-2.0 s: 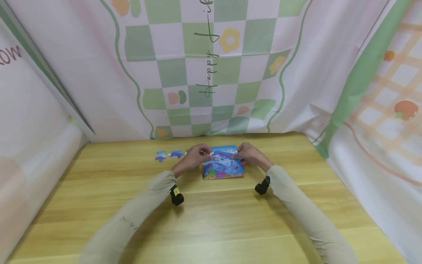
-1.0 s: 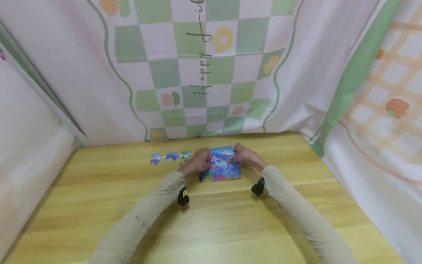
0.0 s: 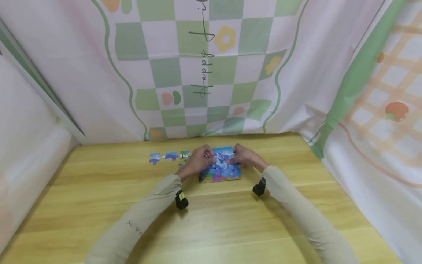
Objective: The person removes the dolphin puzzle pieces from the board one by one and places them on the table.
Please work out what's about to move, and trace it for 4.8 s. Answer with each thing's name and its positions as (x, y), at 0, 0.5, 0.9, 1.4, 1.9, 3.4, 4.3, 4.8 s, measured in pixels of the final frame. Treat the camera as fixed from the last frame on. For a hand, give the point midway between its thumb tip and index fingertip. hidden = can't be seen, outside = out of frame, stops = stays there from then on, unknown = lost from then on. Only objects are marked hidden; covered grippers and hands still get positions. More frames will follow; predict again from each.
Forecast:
blue and white center puzzle piece: (220, 162) (214, 161) (202, 162) (178, 165) (167, 168) stops
left hand: (223, 158) (217, 157) (207, 157) (184, 159) (172, 164) (174, 169) (173, 167) (189, 155)

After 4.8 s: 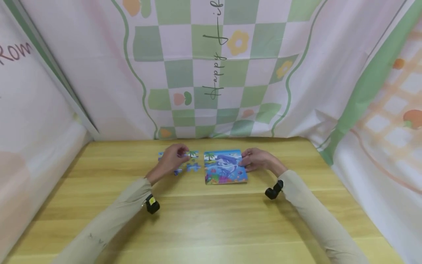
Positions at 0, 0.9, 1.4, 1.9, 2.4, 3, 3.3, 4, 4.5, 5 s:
blue edge puzzle piece: (239, 166) (239, 166) (239, 166) (239, 166) (237, 166) (235, 166) (235, 165) (234, 164) (229, 162) (223, 162)
left hand: (198, 155) (240, 164) (240, 165) (240, 163) (239, 162) (239, 163) (240, 164) (240, 164) (235, 158) (227, 157)

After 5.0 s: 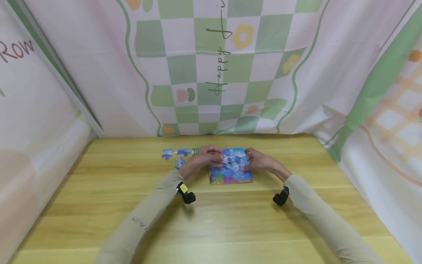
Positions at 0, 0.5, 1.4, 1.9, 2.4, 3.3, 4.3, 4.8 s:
blue edge puzzle piece: (227, 160) (206, 161) (170, 160) (165, 163) (166, 166) stops
left hand: (231, 155) (211, 157) (176, 156) (169, 162) (170, 164) (170, 165) (168, 167) (178, 153)

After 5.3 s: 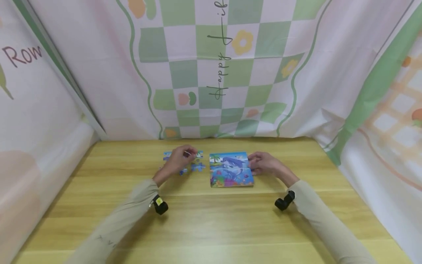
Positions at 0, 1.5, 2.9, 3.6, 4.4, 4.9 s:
corner puzzle piece with green coral: (218, 181) (217, 181) (217, 172) (214, 169) (198, 180) (199, 179)
left hand: (205, 155) (231, 176) (228, 172) (223, 166) (203, 175) (204, 176)
right hand: (257, 162) (251, 168) stops

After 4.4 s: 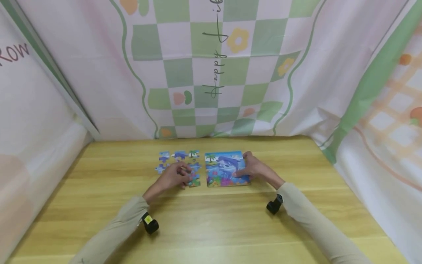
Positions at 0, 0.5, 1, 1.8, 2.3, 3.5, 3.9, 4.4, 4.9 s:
left hand: (200, 175) (200, 176) (200, 179) (200, 179) (204, 174) (238, 174) (237, 177) (236, 178) (234, 179)

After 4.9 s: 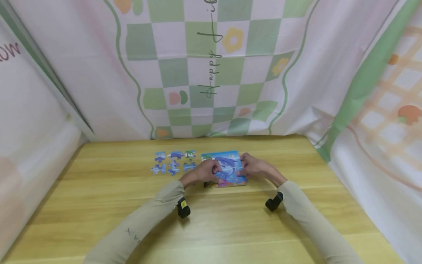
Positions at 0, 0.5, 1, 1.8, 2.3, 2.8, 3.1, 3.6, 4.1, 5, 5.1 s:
puzzle piece with pink coral: (224, 181) (223, 180) (222, 176) (210, 172) (193, 174) (174, 179) stops
left hand: (230, 178) (230, 176) (231, 175) (216, 166) (200, 169) (181, 173) (179, 175) (177, 178) stops

